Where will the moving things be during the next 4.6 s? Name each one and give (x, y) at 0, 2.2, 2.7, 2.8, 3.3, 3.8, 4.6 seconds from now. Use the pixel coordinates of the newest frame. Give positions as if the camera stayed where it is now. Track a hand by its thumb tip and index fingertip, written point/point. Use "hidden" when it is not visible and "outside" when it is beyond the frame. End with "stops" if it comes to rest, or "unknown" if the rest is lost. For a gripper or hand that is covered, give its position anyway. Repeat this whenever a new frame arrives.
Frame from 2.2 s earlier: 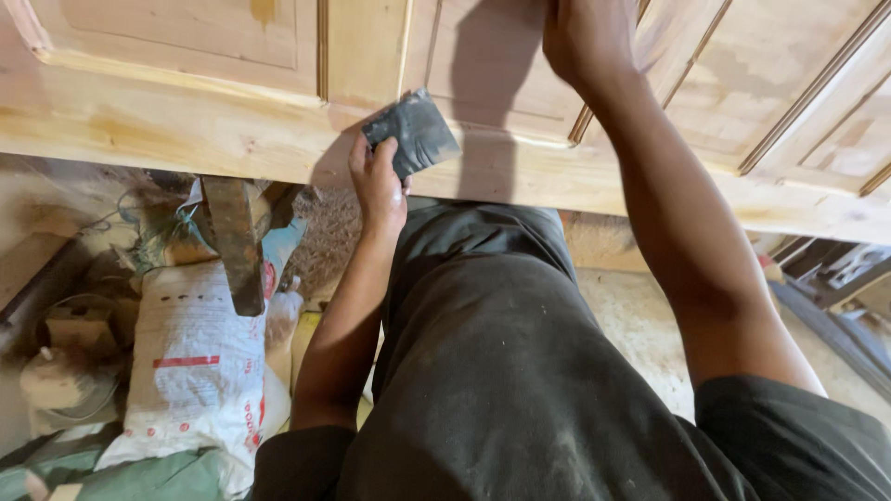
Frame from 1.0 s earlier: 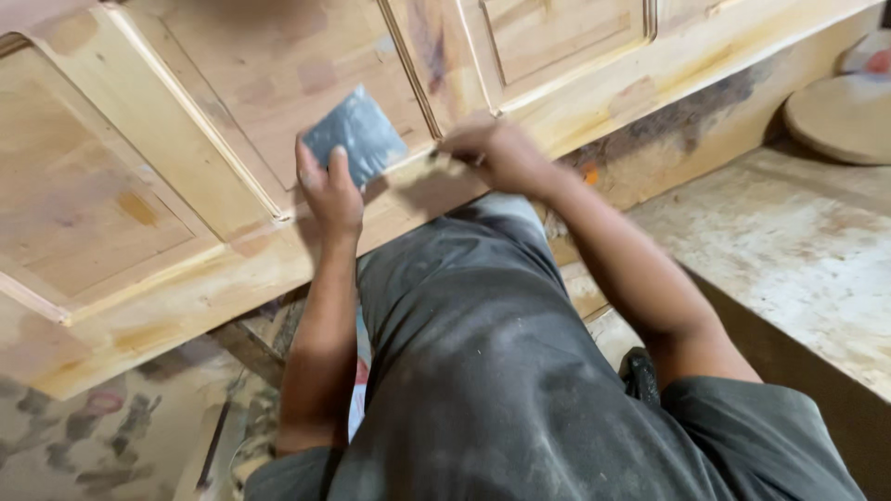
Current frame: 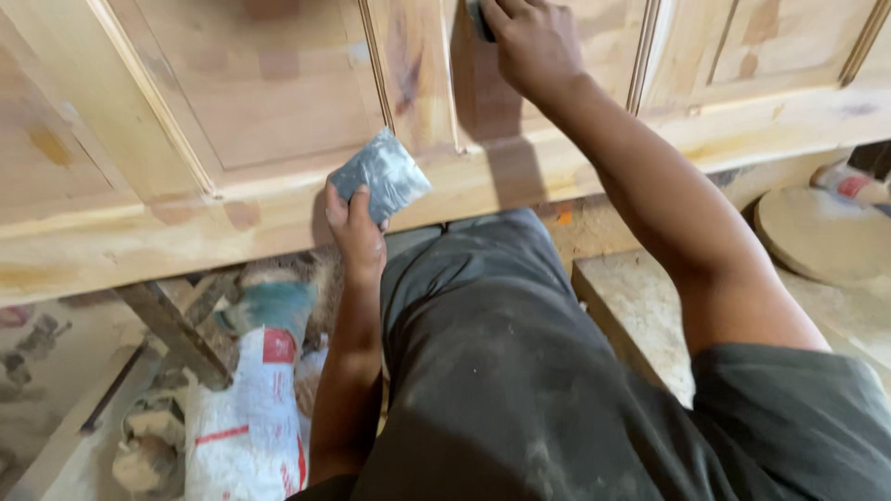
putty-smeared metal scraper: (380, 178) (470, 197) (466, 199) (465, 199) (464, 203) (498, 173) (522, 154)
dark metal scraper: (480, 19) outside outside outside outside (498, 22) (563, 92)
left hand: (363, 187)/(357, 172) (464, 218)/(451, 215) (463, 220)/(453, 217) (460, 219)/(451, 216) (462, 222)/(453, 217) (489, 190)/(474, 182) (508, 167)/(497, 156)
right hand: (515, 20)/(492, 7) outside outside outside outside (500, 9)/(486, 17) (594, 96)/(561, 91)

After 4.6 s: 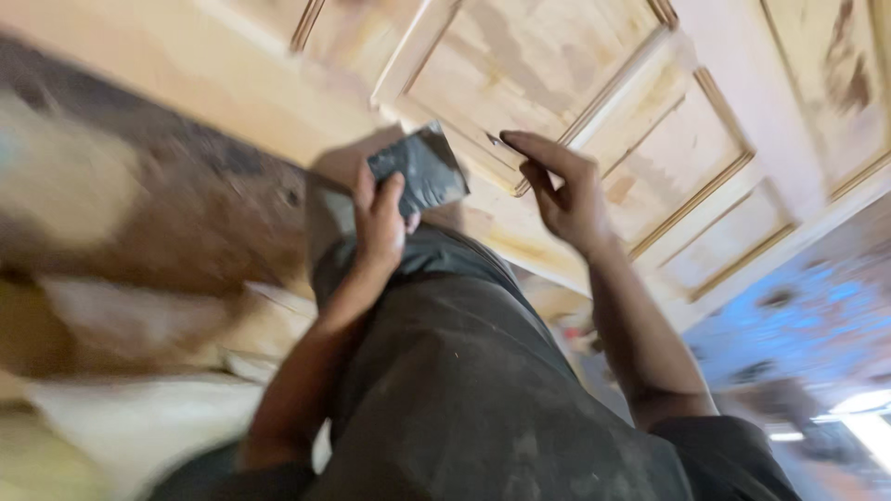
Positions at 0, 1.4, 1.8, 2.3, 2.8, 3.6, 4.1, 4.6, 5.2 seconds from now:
putty-smeared metal scraper: (419, 170) (427, 108) (415, 70) (407, 95) (417, 127) (514, 228) (540, 230) (536, 243) (543, 232)
dark metal scraper: (500, 142) hidden (540, 152) (537, 142) (462, 188) (533, 283) (613, 243) (622, 228) (633, 209)
left hand: (398, 171)/(394, 153) (413, 92)/(424, 64) (403, 54)/(412, 33) (389, 74)/(404, 51) (406, 105)/(417, 78) (511, 218)/(522, 203) (542, 225)/(543, 193) (532, 238)/(532, 222) (537, 227)/(539, 212)

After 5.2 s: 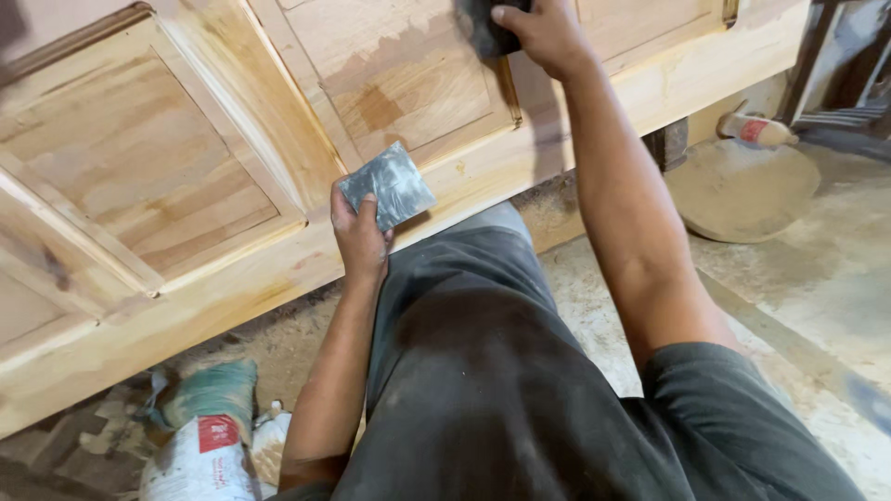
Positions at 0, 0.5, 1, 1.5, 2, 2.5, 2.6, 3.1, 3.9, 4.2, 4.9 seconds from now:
putty-smeared metal scraper: (387, 188) (417, 158) (481, 158) (421, 210) (433, 215) (479, 190) (516, 188) (681, 127) (614, 158) (599, 151) (672, 128)
dark metal scraper: (490, 25) (483, 178) (535, 200) (543, 212) (553, 152) (541, 172) (595, 143) (746, 127) (760, 17) (733, 5) (725, 20)
left hand: (370, 195)/(360, 180) (398, 163)/(391, 145) (463, 161)/(456, 135) (408, 215)/(390, 196) (420, 223)/(403, 203) (475, 200)/(455, 186) (512, 197)/(492, 183) (659, 134)/(659, 116) (601, 167)/(590, 157) (587, 159)/(578, 149) (661, 139)/(650, 132)
right hand: (487, 18)/(490, 4) (490, 188)/(479, 165) (554, 196)/(531, 187) (560, 228)/(547, 212) (558, 161)/(551, 139) (562, 170)/(552, 158) (606, 160)/(593, 146) (760, 133)/(745, 120) (768, 22)/outside (748, 25)/(740, 2) (734, 47)/(722, 37)

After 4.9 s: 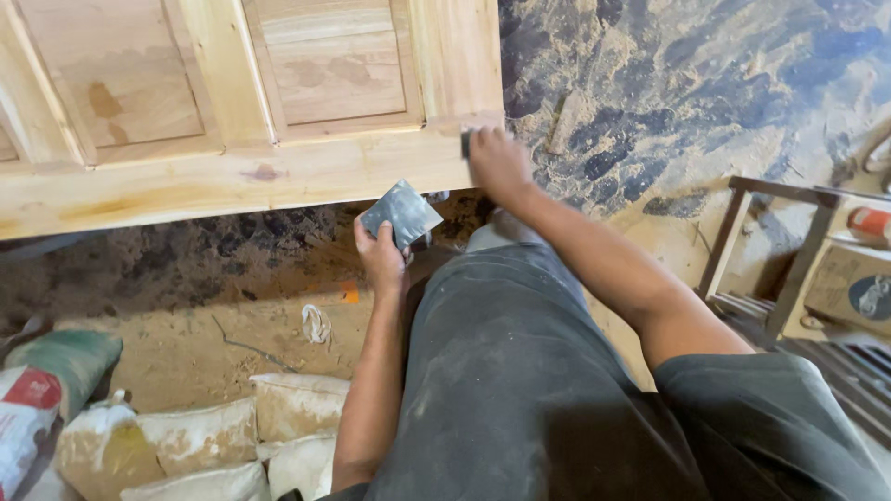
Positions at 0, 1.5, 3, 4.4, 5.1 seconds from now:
putty-smeared metal scraper: (401, 216) (394, 227) (457, 199) (797, 134) (855, 23)
dark metal scraper: (469, 143) (465, 167) (527, 165) (868, 187) outside
left hand: (385, 222)/(377, 212) (380, 234)/(366, 222) (441, 180)/(458, 158) (789, 108)/(822, 96) outside
right hand: (478, 168)/(472, 158) (479, 183)/(477, 169) (536, 164)/(535, 146) (867, 181)/(888, 171) outside

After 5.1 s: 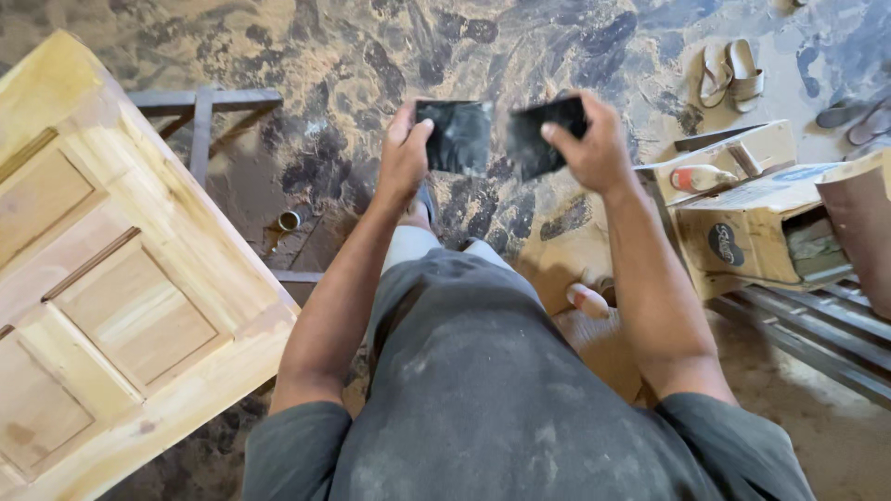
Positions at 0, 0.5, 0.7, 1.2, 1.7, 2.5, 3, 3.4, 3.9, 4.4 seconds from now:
putty-smeared metal scraper: (454, 136) (391, 3) outside outside outside outside outside outside outside outside
dark metal scraper: (546, 136) (419, 1) outside outside outside outside outside outside outside outside
left hand: (424, 123)/(429, 100) outside outside outside outside outside outside outside outside outside
right hand: (539, 134)/(546, 122) outside outside outside outside outside outside outside outside outside

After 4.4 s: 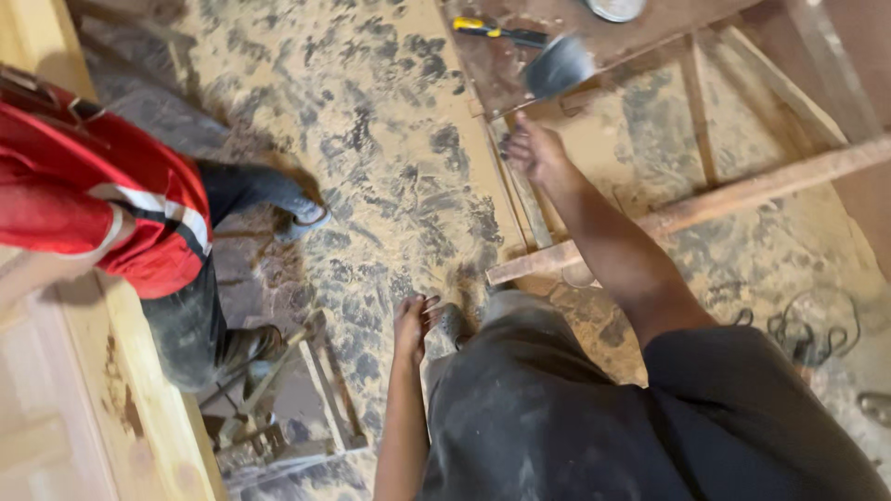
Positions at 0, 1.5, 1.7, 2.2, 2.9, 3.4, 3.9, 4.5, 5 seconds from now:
left hand: (421, 297)/(425, 296) outside outside outside outside outside outside (597, 497)/(584, 485) outside/(604, 496)
right hand: (515, 124)/(509, 134) outside outside outside outside outside outside outside outside

